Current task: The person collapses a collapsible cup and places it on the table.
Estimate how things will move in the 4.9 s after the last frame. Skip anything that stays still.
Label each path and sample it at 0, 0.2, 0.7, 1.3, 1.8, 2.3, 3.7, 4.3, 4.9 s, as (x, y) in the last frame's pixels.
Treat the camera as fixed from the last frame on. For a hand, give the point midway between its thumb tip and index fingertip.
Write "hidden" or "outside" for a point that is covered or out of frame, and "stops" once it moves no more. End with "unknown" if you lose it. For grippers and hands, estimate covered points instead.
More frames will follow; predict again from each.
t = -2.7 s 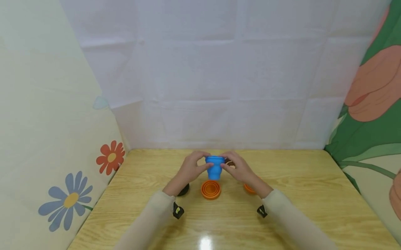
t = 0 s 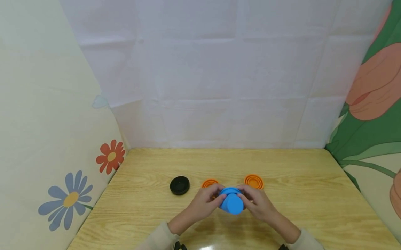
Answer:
blue collapsible cup: (232, 201) (232, 201) (229, 196) (230, 205) (229, 199) (230, 209) (231, 209) (232, 211) (231, 206)

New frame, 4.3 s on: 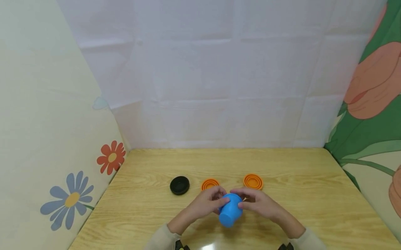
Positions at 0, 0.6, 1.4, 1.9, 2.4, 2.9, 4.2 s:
blue collapsible cup: (231, 210) (230, 205) (230, 201) (232, 203) (233, 206) (231, 205) (231, 208)
left hand: (216, 195) (212, 192) (211, 189) (214, 193) (216, 193) stops

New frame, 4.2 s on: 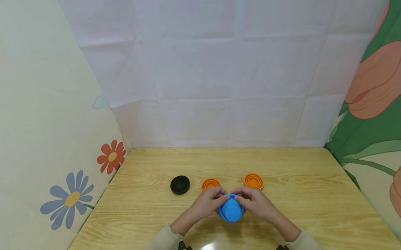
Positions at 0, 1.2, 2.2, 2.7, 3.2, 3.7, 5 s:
blue collapsible cup: (231, 208) (232, 207) (232, 203) (232, 201) (231, 198) stops
left hand: (216, 196) (216, 197) (216, 195) (216, 193) (215, 191) (215, 187) (215, 186)
right hand: (219, 194) (220, 194) (222, 193) (221, 193) (221, 189) (222, 187) (221, 184)

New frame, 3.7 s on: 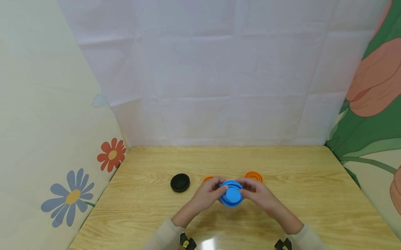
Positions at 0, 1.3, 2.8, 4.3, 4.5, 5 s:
left hand: (215, 185) (215, 184) (209, 176) (213, 183) stops

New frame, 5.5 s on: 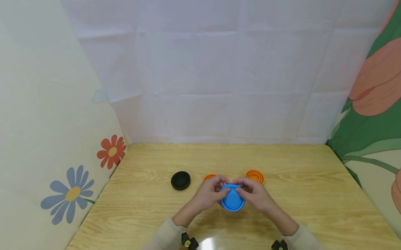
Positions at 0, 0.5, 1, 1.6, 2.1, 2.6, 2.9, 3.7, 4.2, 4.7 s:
blue collapsible cup: (232, 198) (235, 193) (233, 193) (232, 192) (231, 186) (232, 184) (234, 186) (236, 189) (235, 182) (230, 171)
left hand: (217, 186) (218, 184) (216, 183) (215, 183) (213, 180) (213, 185) (215, 189) (217, 194) (214, 183) (209, 165)
right hand: (220, 185) (223, 180) (222, 182) (223, 182) (225, 179) (227, 177) (226, 178) (227, 179) (227, 173) (222, 163)

